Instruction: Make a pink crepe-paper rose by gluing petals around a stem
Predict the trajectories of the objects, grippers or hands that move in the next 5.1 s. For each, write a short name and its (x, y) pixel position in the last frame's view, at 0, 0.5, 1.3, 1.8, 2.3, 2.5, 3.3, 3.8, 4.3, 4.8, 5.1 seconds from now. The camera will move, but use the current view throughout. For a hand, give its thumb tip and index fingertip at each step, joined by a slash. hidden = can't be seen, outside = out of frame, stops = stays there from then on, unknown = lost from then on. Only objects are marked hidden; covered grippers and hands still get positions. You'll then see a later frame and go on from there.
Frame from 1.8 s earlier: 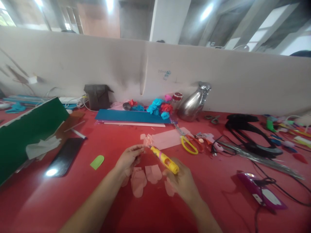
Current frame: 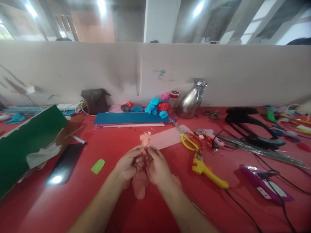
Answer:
left hand: (143, 150)/(142, 149) (140, 148)/(138, 146) (140, 147)/(138, 145) (141, 147)/(140, 146) (142, 148)/(142, 146) (142, 148)/(142, 146) (144, 148)/(143, 146) (143, 147)/(142, 144) (140, 146)/(138, 144) (143, 148)/(142, 145) (144, 149)/(142, 146)

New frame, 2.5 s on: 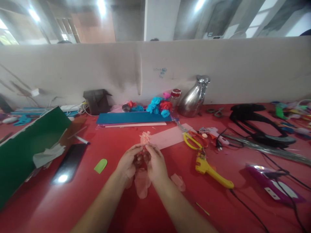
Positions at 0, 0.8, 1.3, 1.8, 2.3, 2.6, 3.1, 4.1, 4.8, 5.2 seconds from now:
right hand: (147, 146)/(149, 146) (147, 145)/(150, 146) (148, 148)/(148, 145) (154, 148)/(155, 157) (148, 145)/(147, 144) (149, 144)/(149, 144) (153, 151)/(152, 153) (147, 146)/(147, 147) (144, 148)/(144, 148) (144, 148)/(143, 148)

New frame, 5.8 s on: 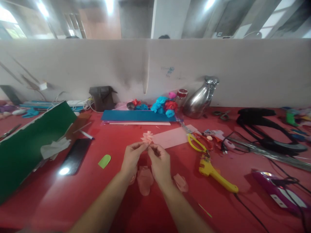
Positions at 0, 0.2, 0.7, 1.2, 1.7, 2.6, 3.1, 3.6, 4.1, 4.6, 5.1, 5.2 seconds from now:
right hand: (149, 147)/(148, 147) (150, 146)/(149, 146) (152, 145)/(150, 145) (151, 145)/(149, 145) (149, 147)/(148, 145) (159, 144)/(156, 149) (164, 142)/(160, 144) (152, 145)/(151, 143) (152, 146)/(150, 143) (153, 145)/(153, 141) (160, 145)/(159, 143) (161, 145)/(159, 144)

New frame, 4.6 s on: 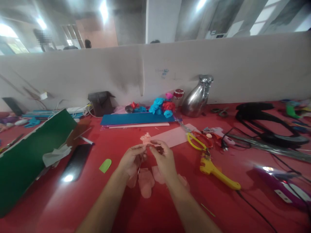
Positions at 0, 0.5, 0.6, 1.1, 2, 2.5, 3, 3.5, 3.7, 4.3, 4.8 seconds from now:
right hand: (152, 146)/(152, 142) (158, 146)/(157, 145) (160, 146)/(157, 145) (147, 150)/(145, 147) (146, 152)/(144, 152) (150, 146)/(148, 147) (150, 145)/(149, 150) (149, 145)/(148, 149) (150, 145)/(148, 149) (149, 147)/(146, 147) (147, 148)/(145, 146)

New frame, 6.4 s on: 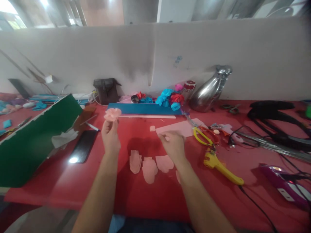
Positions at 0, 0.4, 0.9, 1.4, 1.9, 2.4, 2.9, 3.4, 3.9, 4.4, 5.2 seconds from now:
pink crepe-paper rose on stem: (112, 115) (131, 118) (135, 121) (150, 129) (153, 133) (158, 136) (153, 131) (149, 127) (150, 128) (152, 130) (153, 130)
pink crepe-paper petal: (136, 161) (134, 162) (147, 146) (155, 138) (158, 140) (164, 144) (159, 135) (157, 130) (157, 132) (161, 134) (161, 134)
left hand: (118, 119)/(118, 120) (133, 124)/(132, 125) (139, 127)/(138, 129) (154, 138)/(151, 135) (156, 142)/(153, 140) (157, 141)/(159, 141) (155, 138)/(154, 135) (150, 134)/(149, 133) (151, 135)/(150, 133) (152, 137)/(152, 135) (152, 137)/(153, 136)
right hand: (162, 135)/(159, 133) (137, 152)/(129, 148) (148, 145)/(148, 144) (152, 139)/(156, 140) (154, 138)/(162, 137) (156, 138)/(163, 131) (155, 136)/(161, 135) (157, 135)/(159, 134) (154, 137)/(155, 133) (156, 136)/(153, 136) (157, 137)/(154, 135)

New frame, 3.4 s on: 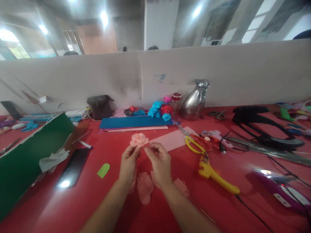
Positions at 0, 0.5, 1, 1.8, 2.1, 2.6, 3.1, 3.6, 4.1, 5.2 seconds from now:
pink crepe-paper petal: (145, 144) (145, 146) (149, 148) (149, 148) (149, 146) (148, 145) (147, 147) (145, 146) (146, 152) (144, 145)
left hand: (141, 148)/(140, 147) (142, 149)/(141, 147) (143, 151)/(143, 149) (143, 151)/(144, 150) (143, 151)/(146, 151) (144, 149)/(146, 149) (143, 149)/(143, 148) (143, 149)/(140, 149) (144, 151)/(143, 147) (141, 148)/(139, 146)

